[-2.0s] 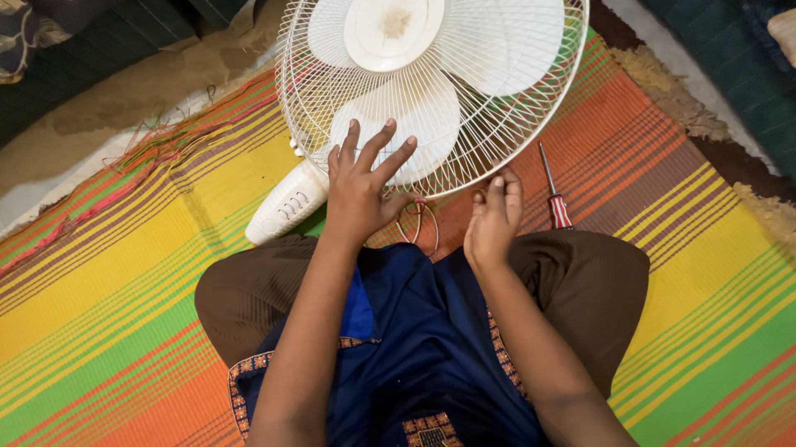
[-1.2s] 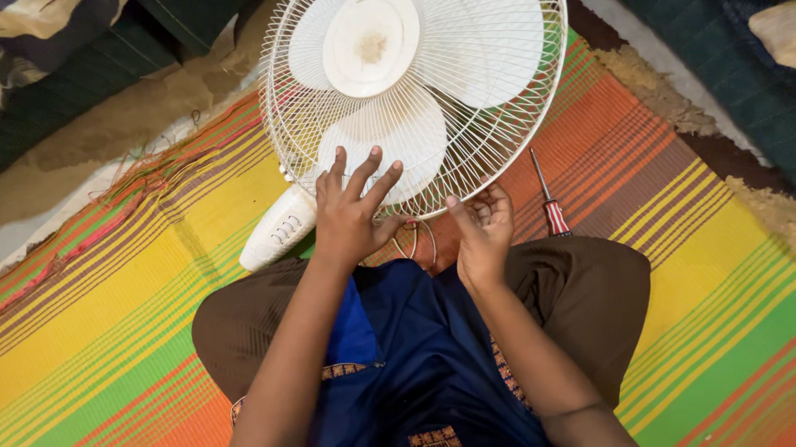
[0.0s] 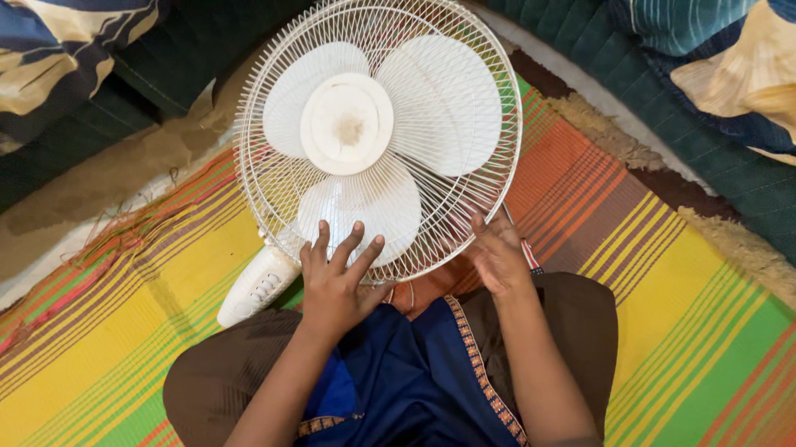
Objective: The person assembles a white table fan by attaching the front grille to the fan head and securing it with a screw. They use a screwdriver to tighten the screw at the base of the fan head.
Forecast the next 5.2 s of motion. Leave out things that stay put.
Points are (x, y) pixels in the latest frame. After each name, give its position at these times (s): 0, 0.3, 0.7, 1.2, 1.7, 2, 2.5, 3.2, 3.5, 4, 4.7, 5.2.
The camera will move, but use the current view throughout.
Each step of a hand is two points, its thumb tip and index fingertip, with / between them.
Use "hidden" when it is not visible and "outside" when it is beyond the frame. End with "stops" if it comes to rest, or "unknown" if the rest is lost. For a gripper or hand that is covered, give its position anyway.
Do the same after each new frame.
white table fan with wire grille: (362, 137) (358, 137) (359, 137) (381, 152) (402, 169) (408, 171) (410, 167) (410, 165) (415, 164) (412, 163) (410, 162) (383, 170)
left hand: (391, 283)/(380, 239) (396, 284)/(382, 242) (312, 263)/(291, 242) (252, 226)/(265, 218) (290, 238)/(271, 204) (294, 239)/(276, 205) (265, 244)/(285, 230) (278, 257)/(286, 249) (280, 255)/(287, 249) (307, 258)/(284, 240) (308, 258)/(292, 240) (278, 240)/(244, 236)
right hand: (476, 216)/(474, 198) (478, 218)/(475, 197) (484, 221)/(509, 187) (491, 246)/(519, 181) (547, 190)/(529, 176) (538, 198)/(529, 185) (539, 190)/(528, 173) (532, 185)/(521, 166) (536, 186)/(525, 166) (538, 185)/(526, 164) (529, 190)/(553, 155) (511, 191)/(535, 149)

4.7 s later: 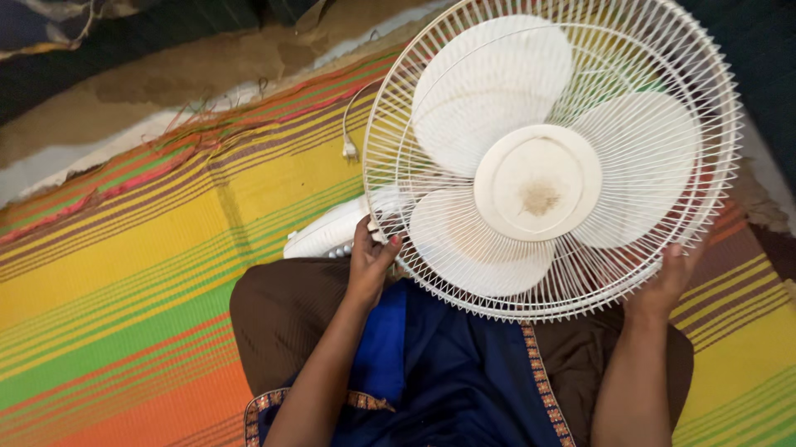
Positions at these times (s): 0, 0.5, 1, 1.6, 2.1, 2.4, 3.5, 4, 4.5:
white table fan with wire grille: (540, 174) (513, 175) (509, 167) (503, 159) (498, 155) (497, 144) (513, 135) (517, 127) (516, 127)
left hand: (398, 238)/(381, 213) (377, 213)/(342, 198) (695, 207)/(721, 175) (710, 169)/(707, 152) (709, 168)/(691, 152) (704, 152)/(687, 138) (558, 300)/(580, 266) (564, 271)/(588, 233) (563, 268)/(584, 230)
right hand: (672, 247)/(703, 213) (654, 243)/(694, 204) (645, 237)/(688, 202) (655, 231)/(668, 204) (656, 223)/(663, 200) (656, 248)/(661, 201) (604, 245)/(621, 215) (596, 256)/(601, 245) (598, 264)/(593, 241)

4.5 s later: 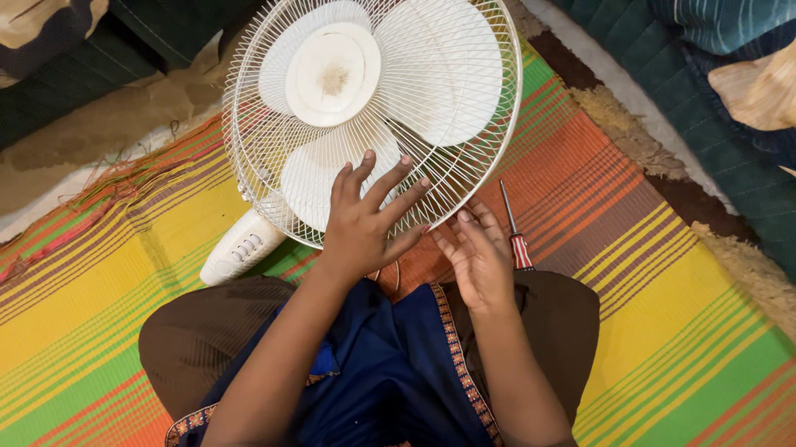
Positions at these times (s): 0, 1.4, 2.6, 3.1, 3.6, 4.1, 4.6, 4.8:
white table fan with wire grille: (348, 97) (342, 93) (342, 92) (345, 98) (354, 105) (367, 125) (373, 130) (367, 127)
left hand: (425, 225)/(426, 182) (416, 225)/(420, 182) (410, 233)/(411, 191) (420, 243)/(421, 202) (427, 267)/(433, 219) (320, 251)/(273, 221) (297, 241)/(277, 221) (301, 248)/(298, 226)
right hand: (464, 216)/(463, 196) (433, 220)/(459, 194) (467, 166)/(475, 144) (455, 178)/(474, 152) (468, 192)/(491, 163) (488, 222)/(497, 193) (486, 229)/(494, 198) (480, 223)/(492, 192)

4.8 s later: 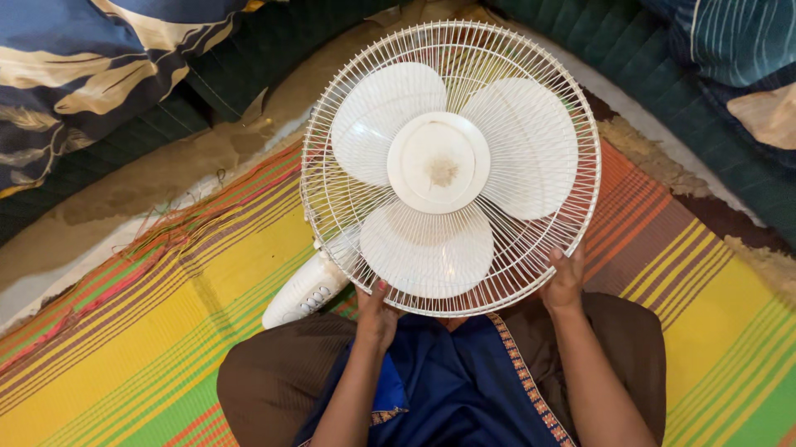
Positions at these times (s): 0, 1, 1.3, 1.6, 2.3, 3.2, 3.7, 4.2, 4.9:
white table fan with wire grille: (442, 168) (443, 156) (427, 142) (424, 143) (431, 146) (431, 139) (438, 140) (445, 145) (454, 148)
left hand: (383, 281)/(370, 261) (413, 283)/(389, 259) (393, 257)/(379, 241) (388, 258)/(377, 242) (439, 298)/(402, 273) (461, 277)/(441, 209) (465, 276)/(445, 209) (479, 290)/(460, 227) (472, 294)/(462, 228)
right hand: (557, 250)/(561, 221) (563, 243)/(570, 219) (489, 265)/(554, 215) (478, 271)/(544, 208) (484, 270)/(552, 207) (502, 255)/(531, 233) (510, 254)/(530, 235) (541, 254)/(558, 229) (550, 246)/(565, 245)

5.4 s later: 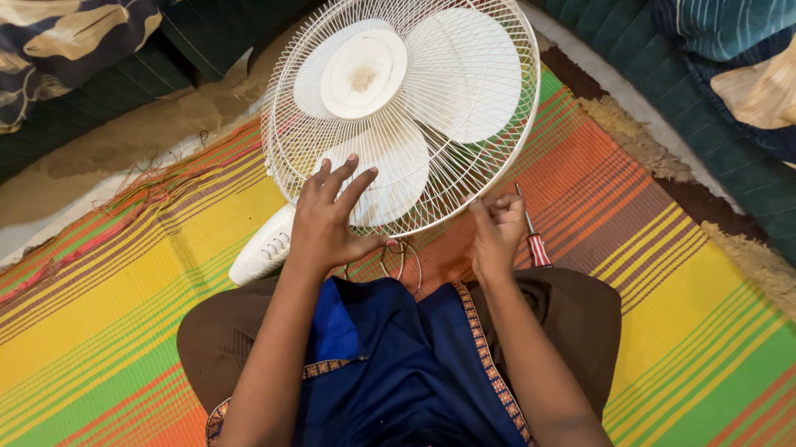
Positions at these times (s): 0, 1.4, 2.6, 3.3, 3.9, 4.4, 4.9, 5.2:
white table fan with wire grille: (379, 94) (374, 104) (398, 128) (399, 138) (391, 128) (411, 151) (404, 123) (406, 107)
right hand: (475, 201)/(496, 203) (478, 221)/(489, 195) (496, 212)/(550, 147) (518, 173)/(552, 121) (532, 117)/(552, 103) (546, 53)/(544, 37) outside outside

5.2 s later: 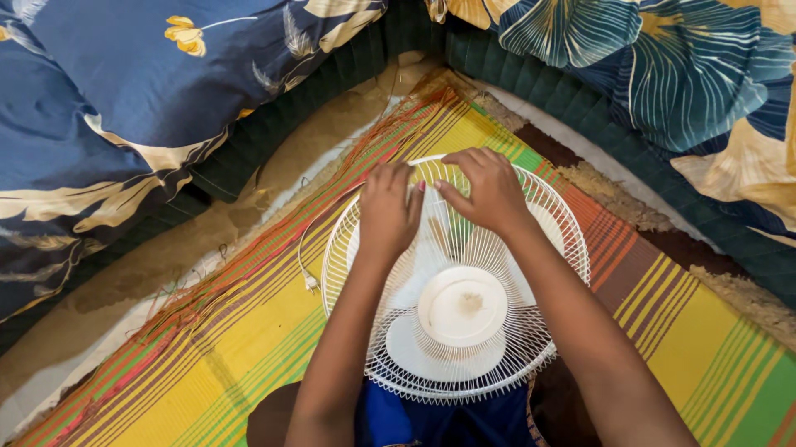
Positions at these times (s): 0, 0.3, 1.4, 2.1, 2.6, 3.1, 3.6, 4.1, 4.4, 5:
white table fan with wire grille: (458, 288) (458, 284) (465, 285) (458, 283) (461, 279) (457, 285) (445, 291) (432, 289) (432, 285) (412, 266)
left hand: (421, 187)/(408, 163) (425, 197)/(413, 174) (430, 208)/(410, 179) (503, 194)/(498, 170) (493, 197)/(490, 170) (488, 196)/(485, 171) (555, 228)/(553, 209) (556, 254)/(553, 235) (557, 257)/(555, 238) (512, 189)/(511, 179)
right hand: (441, 183)/(450, 161) (441, 191)/(461, 164) (473, 215)/(530, 174) (483, 230)/(525, 183) (480, 234)/(516, 183) (516, 254)/(572, 220) (535, 269)/(557, 233) (544, 274)/(539, 259) (542, 273)/(541, 259) (531, 312)/(523, 283)

